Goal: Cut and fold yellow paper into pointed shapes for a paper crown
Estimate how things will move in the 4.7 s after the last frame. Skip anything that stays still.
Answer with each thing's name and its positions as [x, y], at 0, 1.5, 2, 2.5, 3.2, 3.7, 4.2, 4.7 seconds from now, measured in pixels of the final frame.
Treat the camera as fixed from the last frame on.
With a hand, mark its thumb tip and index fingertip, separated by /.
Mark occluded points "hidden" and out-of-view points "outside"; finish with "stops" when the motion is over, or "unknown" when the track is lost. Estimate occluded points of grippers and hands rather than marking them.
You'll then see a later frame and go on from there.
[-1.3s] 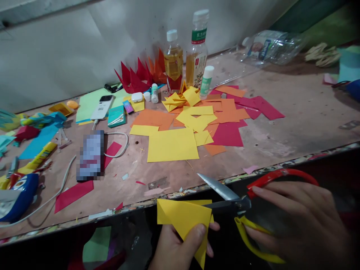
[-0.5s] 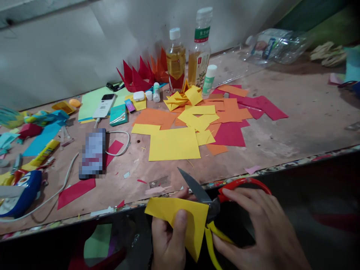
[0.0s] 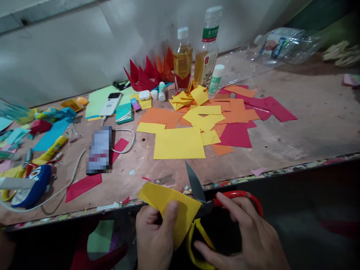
scissors with red and yellow handles: [207, 208] [206, 201] [249, 156] [202, 117] [204, 114] stops
folded yellow paper: [173, 208] [186, 217] [178, 222] [162, 138] [167, 136] [167, 131] [168, 132] [174, 141]
yellow paper strip: hidden hidden hidden [159, 118] [196, 102] stops
left hand: [178, 194]/[181, 201] [179, 205]/[184, 234] [168, 216]/[169, 246] [155, 123]/[155, 130] [167, 131]/[163, 132] [160, 128]/[161, 124] [162, 130]/[164, 133] [170, 137]/[173, 147]
right hand: [208, 230]/[218, 197] [209, 225]/[212, 190] [241, 174]/[264, 142] [194, 117]/[193, 110] [173, 133]/[180, 144] [173, 128]/[187, 130] [184, 135]/[171, 132] [172, 138]/[176, 122]

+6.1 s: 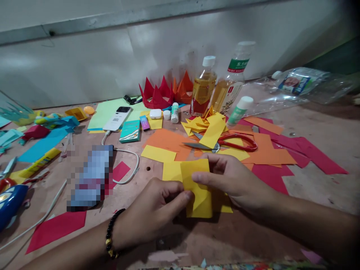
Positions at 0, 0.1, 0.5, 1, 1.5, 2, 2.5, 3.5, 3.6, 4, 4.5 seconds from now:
folded yellow paper: [197, 189] [198, 191] [198, 199] [199, 199] [198, 199] [193, 190] [187, 185] [205, 160] [202, 166] [214, 209] [196, 198]
left hand: [194, 193]/[182, 216] [195, 193]/[180, 219] [188, 180]/[186, 186] [189, 180]/[187, 191] [187, 179]/[185, 191] [177, 166]/[176, 179] [171, 161]/[171, 171] [187, 176]/[183, 184] [180, 167]/[177, 175] [188, 193]/[183, 200] [202, 173]/[193, 176]
right hand: [189, 183]/[188, 174] [189, 179]/[185, 176] [188, 188]/[184, 184] [185, 187]/[189, 189] [186, 186]/[191, 193] [185, 192]/[202, 210] [184, 198]/[202, 207] [191, 174]/[193, 170] [192, 178]/[197, 173] [190, 190]/[189, 184] [190, 178]/[193, 181]

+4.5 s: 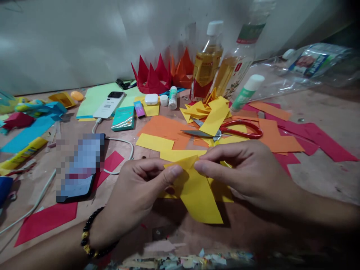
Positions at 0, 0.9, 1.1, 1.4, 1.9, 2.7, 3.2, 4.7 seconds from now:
folded yellow paper: [196, 189] [191, 198] [187, 191] [187, 190] [190, 187] [195, 201] [192, 185] [189, 145]
left hand: [204, 162]/[192, 166] [183, 168]/[178, 183] [178, 163]/[174, 179] [178, 156]/[173, 176] [181, 158]/[177, 179] [185, 161]/[185, 174] [192, 164]/[181, 189] [191, 165]/[185, 184]
right hand: [189, 168]/[193, 170] [187, 174]/[196, 180] [184, 180]/[198, 192] [181, 176]/[200, 190] [183, 172]/[196, 187] [186, 166]/[189, 171] [189, 162]/[196, 165] [207, 171]/[193, 167]

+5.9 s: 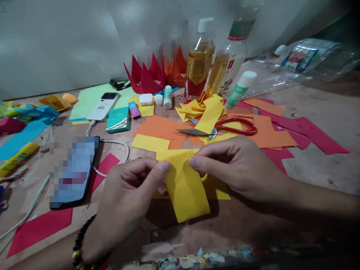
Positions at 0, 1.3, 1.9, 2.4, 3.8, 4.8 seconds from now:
folded yellow paper: [184, 185] [170, 166] [171, 158] [179, 171] [182, 182] [189, 189]
left hand: [171, 162]/[172, 180] [163, 147]/[164, 163] [165, 148]/[165, 169] [195, 176]/[186, 161] [186, 177]/[186, 161] [198, 185]/[180, 203]
right hand: [186, 166]/[191, 175] [176, 190]/[196, 204] [180, 181]/[194, 192] [187, 197]/[201, 201] [193, 186]/[185, 186] [183, 175]/[188, 176]

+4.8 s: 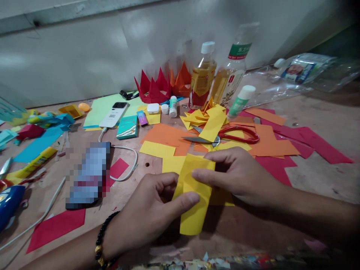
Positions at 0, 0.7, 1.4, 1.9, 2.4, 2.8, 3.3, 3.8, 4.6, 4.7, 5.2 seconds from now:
folded yellow paper: [195, 194] [208, 220] [205, 214] [205, 212] [203, 210] [202, 208] [193, 197] [193, 180] [182, 163] [181, 162] [184, 169]
left hand: [203, 190]/[186, 207] [197, 191]/[190, 210] [194, 193]/[194, 190] [191, 188]/[193, 194] [192, 190]/[193, 194] [191, 189]/[191, 194] [177, 172]/[176, 178] [189, 176]/[182, 186] [176, 160]/[174, 172] [174, 158]/[171, 169] [181, 161]/[175, 174]
right hand: [190, 180]/[194, 181] [190, 193]/[194, 194] [188, 189]/[192, 184] [188, 188]/[191, 184] [189, 184]/[190, 183] [186, 186]/[192, 183] [186, 176]/[204, 191] [187, 169]/[222, 183] [184, 193]/[198, 207] [183, 190]/[200, 208] [206, 184]/[201, 190]

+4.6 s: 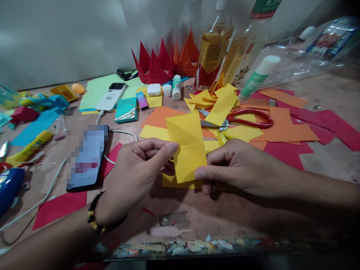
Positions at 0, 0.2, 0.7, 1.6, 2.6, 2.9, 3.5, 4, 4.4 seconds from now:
folded yellow paper: [187, 147] [186, 146] [190, 153] [197, 181] [189, 204] [170, 166] [193, 164] [194, 178] [184, 143]
left hand: [180, 143]/[177, 156] [179, 141]/[175, 153] [186, 143]/[179, 158] [191, 158]/[190, 171] [202, 170]/[201, 166] [167, 128]/[163, 134] [185, 145]/[191, 150] [197, 159]/[192, 168] [188, 148]/[184, 149]
right hand: [188, 178]/[203, 192] [188, 175]/[205, 193] [215, 169]/[210, 175] [198, 154]/[204, 154] [187, 190]/[212, 203] [198, 216]/[207, 235] [200, 156]/[207, 155] [197, 152]/[204, 157] [204, 140]/[211, 142]

